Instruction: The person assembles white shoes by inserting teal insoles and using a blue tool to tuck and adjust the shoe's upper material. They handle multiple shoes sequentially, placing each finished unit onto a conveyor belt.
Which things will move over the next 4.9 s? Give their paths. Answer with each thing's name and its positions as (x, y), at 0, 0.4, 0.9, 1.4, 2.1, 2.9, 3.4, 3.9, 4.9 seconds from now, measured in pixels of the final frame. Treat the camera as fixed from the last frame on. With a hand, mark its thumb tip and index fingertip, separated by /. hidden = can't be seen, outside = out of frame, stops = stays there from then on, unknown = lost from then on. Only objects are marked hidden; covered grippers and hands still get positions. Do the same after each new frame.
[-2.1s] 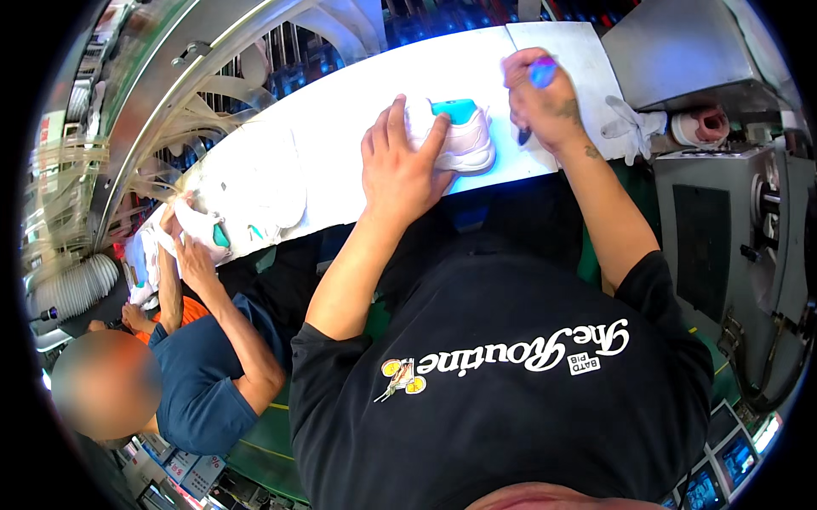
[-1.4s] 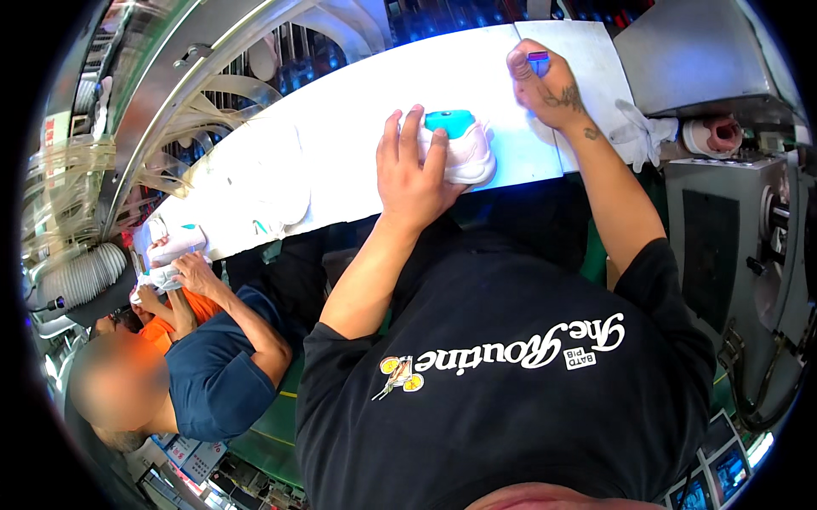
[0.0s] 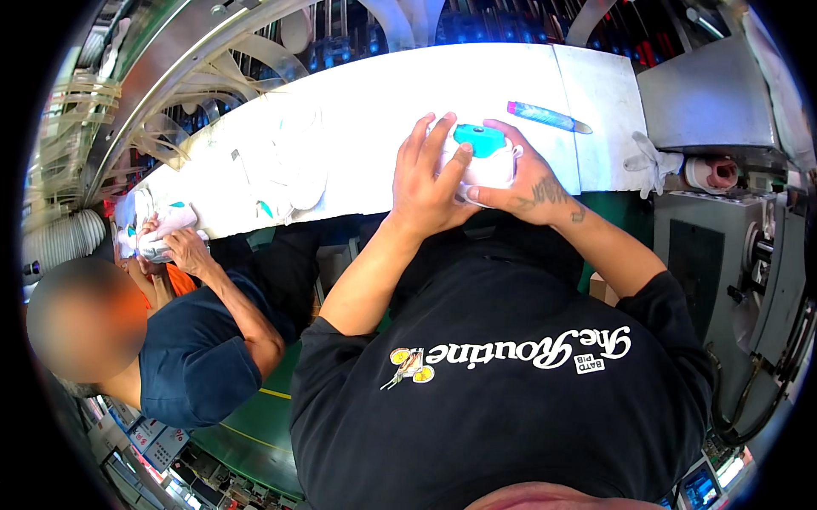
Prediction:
white sneaker with teal heel: (480, 158) (492, 158) (501, 178) (483, 203) (389, 206) (379, 195) (411, 152) (417, 120) (679, 30)
left hand: (483, 185)/(471, 147) (487, 181)/(482, 147) (509, 225)/(496, 125) (478, 238)/(491, 140) (403, 246)/(373, 186) (395, 223)/(359, 184) (393, 183)/(358, 142) (395, 128)/(383, 112) (375, 158)/(342, 136)
right hand: (471, 196)/(480, 130) (473, 191)/(498, 136) (512, 193)/(495, 113) (487, 234)/(469, 133) (409, 237)/(409, 142) (411, 228)/(414, 155) (472, 151)/(491, 100) (553, 139)/(560, 124) (721, 103)/(718, 67)

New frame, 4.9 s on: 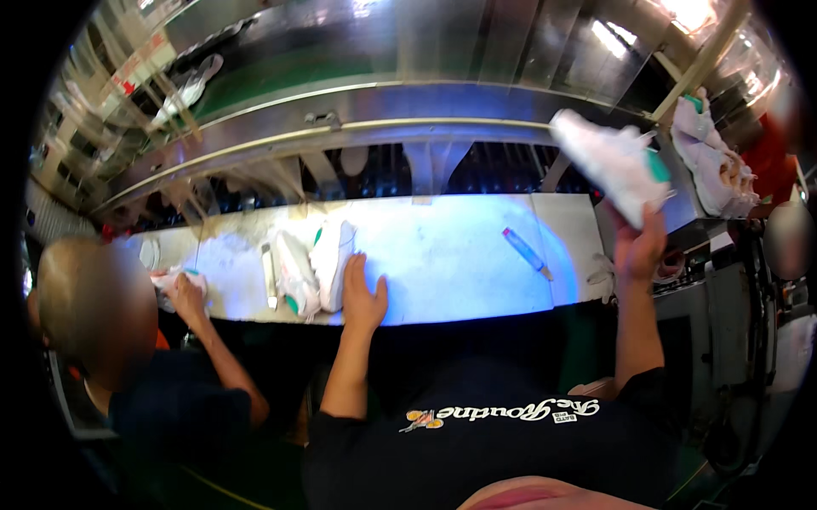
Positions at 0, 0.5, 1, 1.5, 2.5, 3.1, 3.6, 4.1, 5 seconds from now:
white shoe upper with teal heel: hidden hidden hidden hidden (401, 253) (405, 244) (419, 293) (427, 312) (425, 311)
white shoe sole: (189, 89) (189, 89) (189, 89) (189, 89) (184, 92) (461, 273) (486, 299) (491, 298) (475, 296)
left hand: (387, 280)/(363, 257) (430, 256)/(413, 227) (395, 163)/(382, 151) (376, 159)/(356, 146) (197, 114)/(182, 110) (427, 288)/(416, 262) (425, 311)/(403, 267) (449, 294)/(446, 280) (452, 294)/(453, 286)
right hand: (647, 204)/(645, 178) outside unknown

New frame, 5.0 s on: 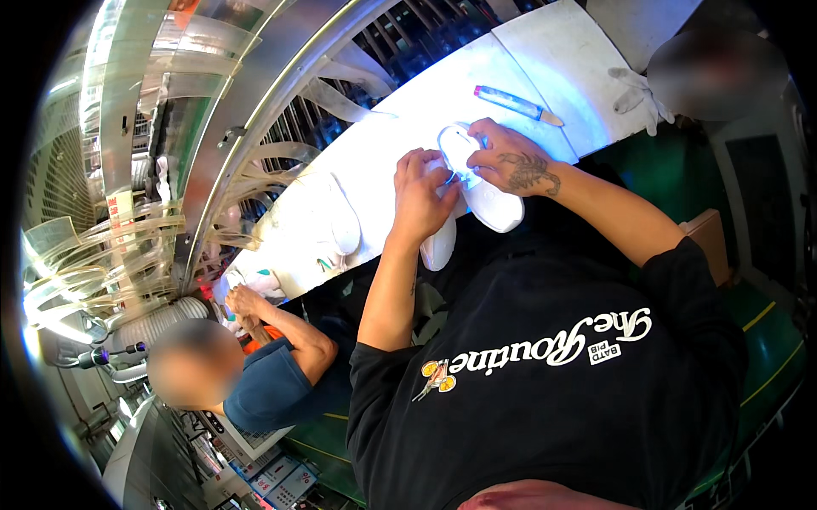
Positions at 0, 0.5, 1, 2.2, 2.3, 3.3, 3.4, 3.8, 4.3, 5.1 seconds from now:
white shoe sole: (481, 180) (475, 190) (475, 192) stops
right hand: (482, 175)/(478, 165) (477, 178)/(475, 170) (475, 179)/(471, 172) (462, 175)/(464, 173) (461, 175)/(463, 173) (476, 177)/(474, 170) stops

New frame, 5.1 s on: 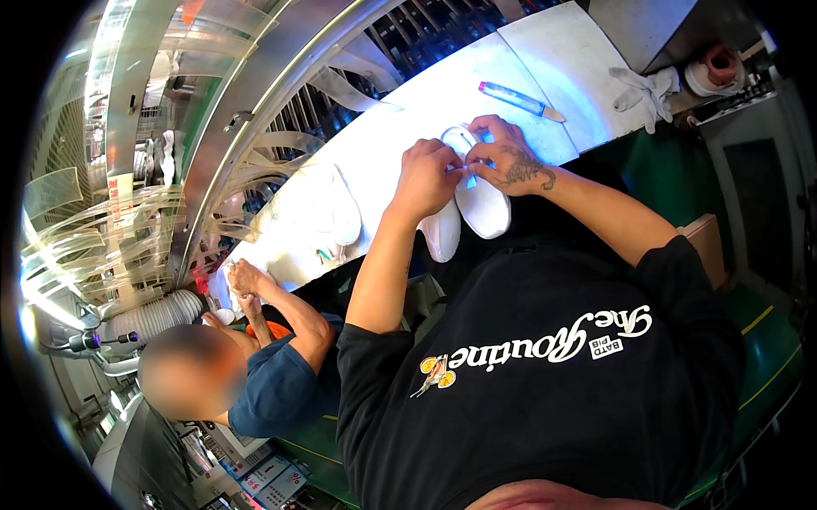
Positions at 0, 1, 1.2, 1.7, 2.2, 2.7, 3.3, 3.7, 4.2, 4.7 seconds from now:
white shoe upper with teal heel: (439, 215) (434, 203) (428, 199) (456, 203) (476, 204) (498, 220) (497, 220) (493, 219) (486, 212) (498, 208)
white shoe sole: (477, 186) (474, 181) (472, 179) (478, 235) (491, 267) (518, 263) (513, 263) (513, 258) (489, 253) (508, 240)
left hand: (455, 174)/(455, 167) (456, 243)/(418, 228) (443, 239)/(409, 225) (448, 235)/(442, 205) (477, 250)/(473, 221) (517, 269)/(499, 261) (505, 261)/(486, 261) (494, 257)/(468, 253) (506, 250)/(472, 239) (512, 242)/(478, 232)
right hand: (474, 172)/(474, 164) (510, 239)/(499, 206) (502, 236)/(500, 217) (484, 235)/(482, 221) (504, 260)/(499, 250) (526, 260)/(530, 248) (514, 261)/(521, 252) (509, 256)/(519, 237) (507, 246)/(486, 206) (512, 248)/(499, 208)

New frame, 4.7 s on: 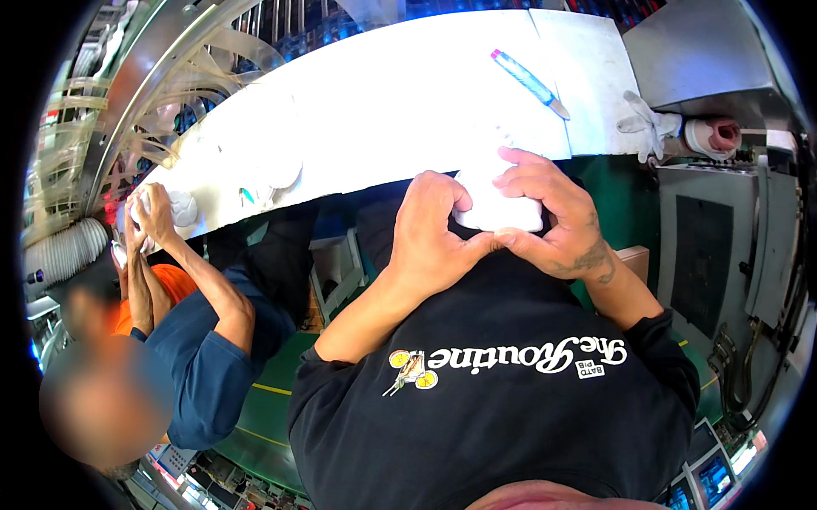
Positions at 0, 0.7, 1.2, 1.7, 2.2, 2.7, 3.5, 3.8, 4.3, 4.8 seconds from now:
white shoe upper with teal heel: (495, 185) (511, 177) (530, 168) (530, 172) (541, 176) (548, 179) (515, 187) (478, 182) (491, 177) (461, 167)
white shoe sole: (498, 224) (514, 219) (528, 207) (531, 216) hidden hidden hidden (485, 216) (483, 233) (459, 210)
left hand: (493, 227)/(463, 206) (509, 226)/(475, 207) (521, 215)/(501, 194) (524, 218)/(501, 199) (531, 198)/(544, 145) (532, 195)/(548, 144) (512, 207)/(513, 145) (480, 229)/(469, 183) (491, 236)/(465, 187) (459, 225)/(428, 179)
right hand: (502, 234)/(502, 186) (529, 234)/(527, 185) (546, 199)/(555, 173) (547, 210)/(554, 179) (548, 224)/(560, 157) (558, 223)/(571, 160) (529, 229)/(542, 184) (481, 244)/(498, 186) (484, 241)/(500, 231) (451, 229)/(474, 197)

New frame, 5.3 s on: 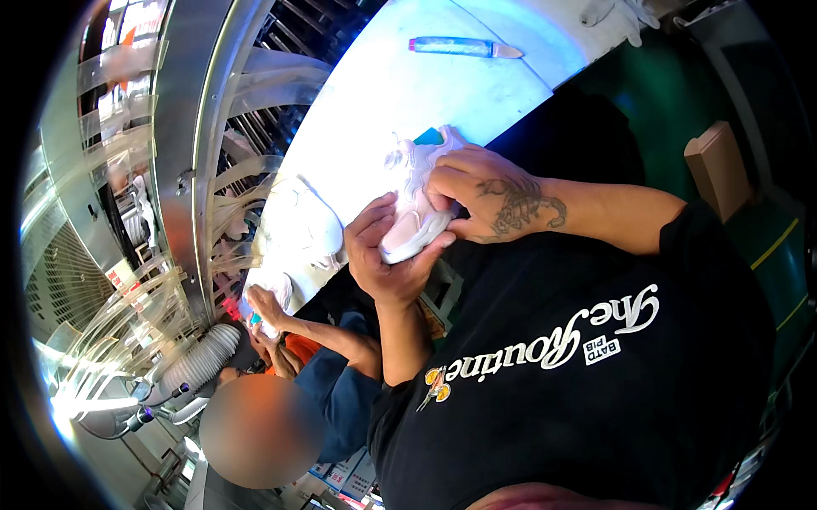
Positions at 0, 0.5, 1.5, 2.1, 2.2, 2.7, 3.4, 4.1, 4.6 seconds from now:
white shoe upper with teal heel: (419, 191) (402, 180) (396, 188) (401, 172) (402, 170) (403, 168) (396, 170) (389, 165) (390, 155)
white shoe sole: (437, 226) (416, 211) (420, 205) (425, 202) (427, 205) (427, 197) (411, 201) (405, 188) (416, 186)
left hand: (455, 232)/(392, 220) (404, 217)/(356, 207) (405, 214)/(365, 210) (403, 203)/(357, 197) (407, 200)/(356, 192) (410, 203)/(353, 188) (415, 209)/(350, 183) (409, 193)/(352, 175) (388, 169)/(345, 167)
right hand: (444, 234)/(448, 202) (432, 221)/(429, 196) (433, 210)/(421, 157) (444, 217)/(436, 178) (449, 225)/(437, 186) (459, 207)/(445, 175) (426, 205)/(422, 181) (419, 193)/(418, 161) (425, 162)/(430, 129)

